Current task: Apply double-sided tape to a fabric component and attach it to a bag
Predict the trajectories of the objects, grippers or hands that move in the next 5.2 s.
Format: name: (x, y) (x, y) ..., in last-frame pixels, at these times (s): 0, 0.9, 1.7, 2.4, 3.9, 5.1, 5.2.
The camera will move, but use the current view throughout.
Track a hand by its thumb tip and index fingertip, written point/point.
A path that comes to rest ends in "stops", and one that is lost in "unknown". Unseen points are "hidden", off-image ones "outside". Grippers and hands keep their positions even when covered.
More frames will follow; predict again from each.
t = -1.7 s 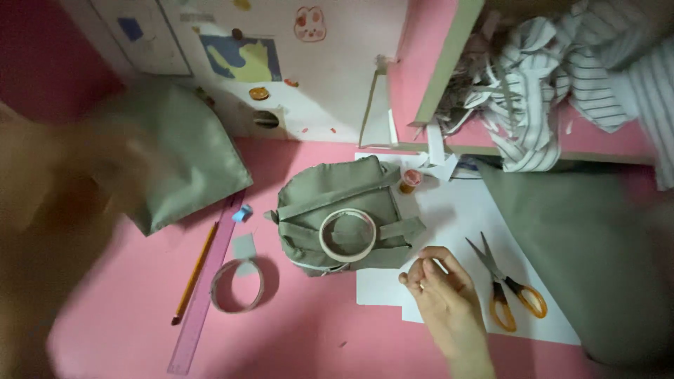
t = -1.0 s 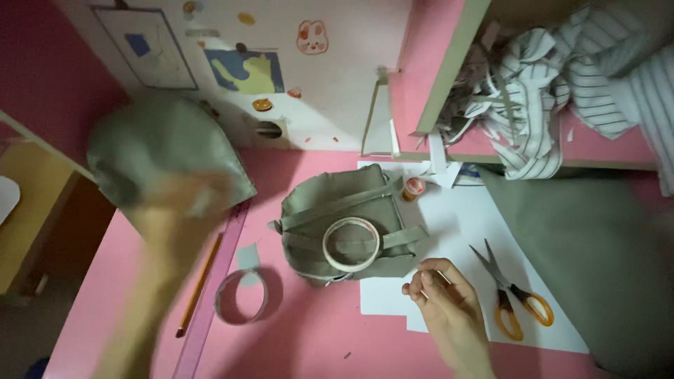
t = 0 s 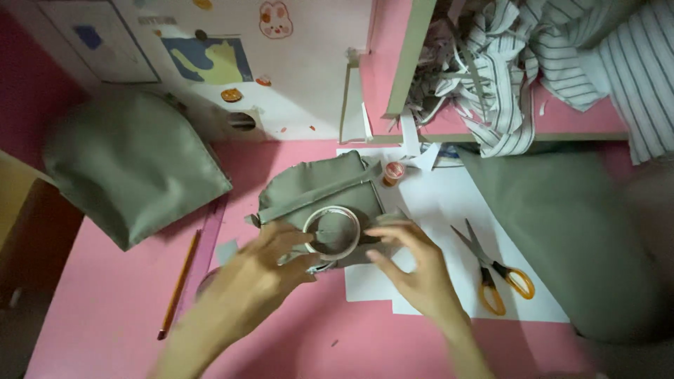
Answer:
white double-sided tape roll: (332, 233) (334, 212) (311, 218) (328, 243) (336, 280) (333, 273) (330, 272)
small stitched fabric rectangle: (362, 256) (362, 256) (354, 254) (369, 291) (363, 281) stops
left hand: (310, 274)/(315, 254) (334, 243)/(323, 218) (325, 255)/(325, 237) (329, 264)/(335, 234) (363, 322)/(356, 298) (355, 303)/(349, 297) (358, 303)/(341, 305)
right hand: (371, 254)/(367, 237) (370, 203)/(370, 191) (365, 249)/(357, 243) (375, 313)/(372, 300) (363, 303)/(370, 298) (370, 299)/(373, 297) (380, 295)/(381, 297)

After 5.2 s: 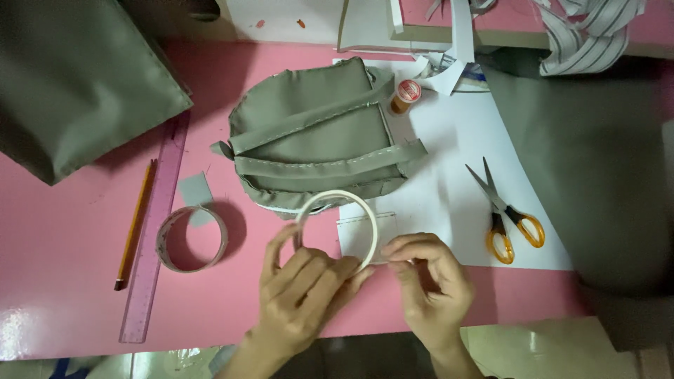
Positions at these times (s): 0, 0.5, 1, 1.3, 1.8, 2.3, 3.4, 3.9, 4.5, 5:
white double-sided tape roll: (336, 232) (313, 255) (327, 257) (324, 258) (331, 265) (311, 315) (274, 250) stops
short strip of white tape: hidden (372, 279) (368, 279) hidden hidden hidden (362, 287) (343, 250) stops
left hand: (370, 268)/(348, 270) (331, 284)/(326, 302) (336, 296)/(335, 302) (334, 298)/(331, 301) (330, 303)/(333, 308) (330, 329)/(339, 312) (349, 291)/(349, 288) (336, 229)/(332, 228) (328, 228)/(331, 232) (325, 229)/(333, 232)
right hand: (395, 255)/(396, 258) (399, 283)/(407, 260) (365, 285)/(380, 274) (360, 290)/(363, 284) (365, 290)/(364, 291) (417, 279)/(409, 279) (379, 296)/(379, 285) (351, 282)/(351, 268) (351, 270)/(373, 266) (348, 270)/(368, 272)

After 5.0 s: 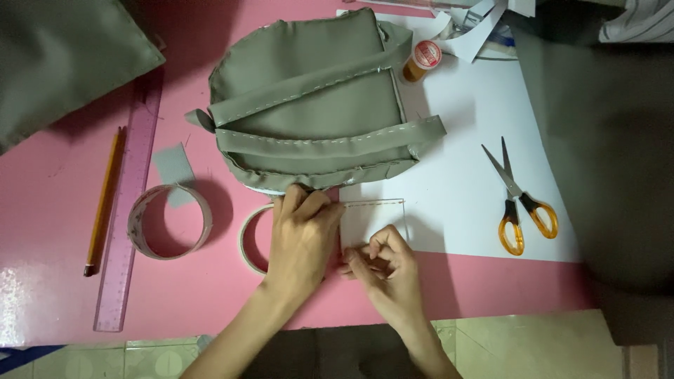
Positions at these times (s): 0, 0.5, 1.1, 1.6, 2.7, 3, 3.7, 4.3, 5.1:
small stitched fabric rectangle: (372, 220) (372, 220) (373, 219) (374, 221) (371, 221) (374, 219) (373, 243) (357, 237) (356, 239)
left hand: (323, 213)/(333, 218) (334, 208)/(338, 205) (337, 205)/(339, 202) (331, 238)/(333, 227) (294, 301)/(310, 291) (339, 302)/(342, 300) (356, 287)/(369, 278) (331, 308)/(361, 273) (362, 292)/(367, 274)
right hand: (347, 258)/(369, 261) (356, 260)/(365, 255) (354, 246)/(356, 227) (348, 273)/(351, 256) (357, 257)/(356, 241) (370, 259)/(360, 250) (365, 280)/(371, 274) (365, 283)/(369, 283) (366, 280)/(366, 274)

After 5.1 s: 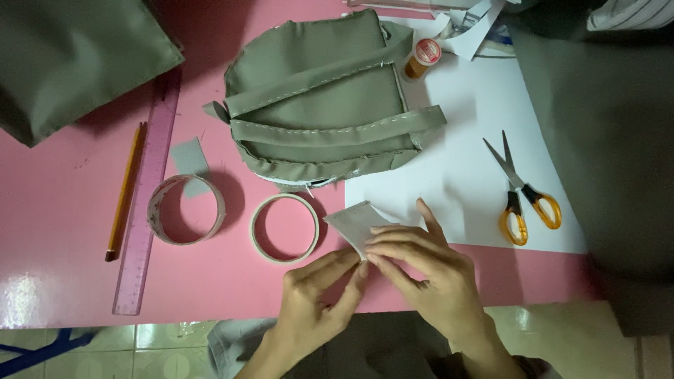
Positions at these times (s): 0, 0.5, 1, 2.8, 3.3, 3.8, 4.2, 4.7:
left hand: (365, 269)/(370, 253) (361, 270)/(367, 262) (349, 262)/(353, 263) (329, 284)/(330, 277) (332, 271)/(337, 248) (347, 254)/(355, 257) (351, 263)/(354, 253) (353, 264)/(353, 255)
right hand: (369, 259)/(369, 252) (373, 255)/(366, 255) (396, 248)/(396, 233) unknown

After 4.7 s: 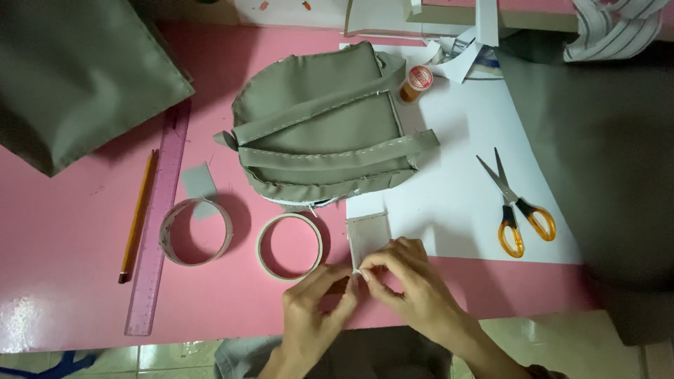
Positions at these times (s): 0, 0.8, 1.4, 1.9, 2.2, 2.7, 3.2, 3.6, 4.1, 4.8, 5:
left hand: (357, 283)/(357, 273) (351, 276)/(352, 279) (351, 276)/(355, 278) (351, 279)/(355, 281) (347, 280)/(352, 288) (347, 279)/(354, 282) (347, 283)/(352, 292) (354, 283)/(357, 285) (343, 281)/(350, 283) (346, 283)/(353, 291) (346, 282)/(352, 281)
right hand: (362, 274)/(366, 272) (356, 278)/(356, 273) (360, 274)/(363, 272) (360, 276)/(363, 274) (357, 276)/(361, 276) (358, 279)/(357, 275) (358, 279)/(360, 276) (364, 276)/(366, 277) (356, 279)/(351, 265) stops

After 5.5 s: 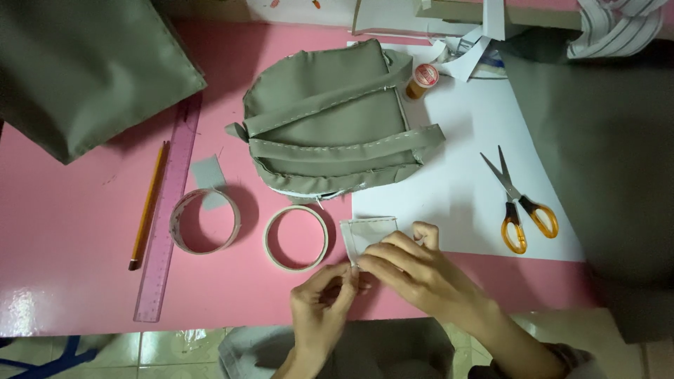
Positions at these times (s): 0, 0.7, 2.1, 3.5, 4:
right hand: (378, 260)/(363, 261) (369, 262)/(364, 264) (355, 270)/(354, 269) (355, 270)/(353, 264) (374, 255)/(379, 249)

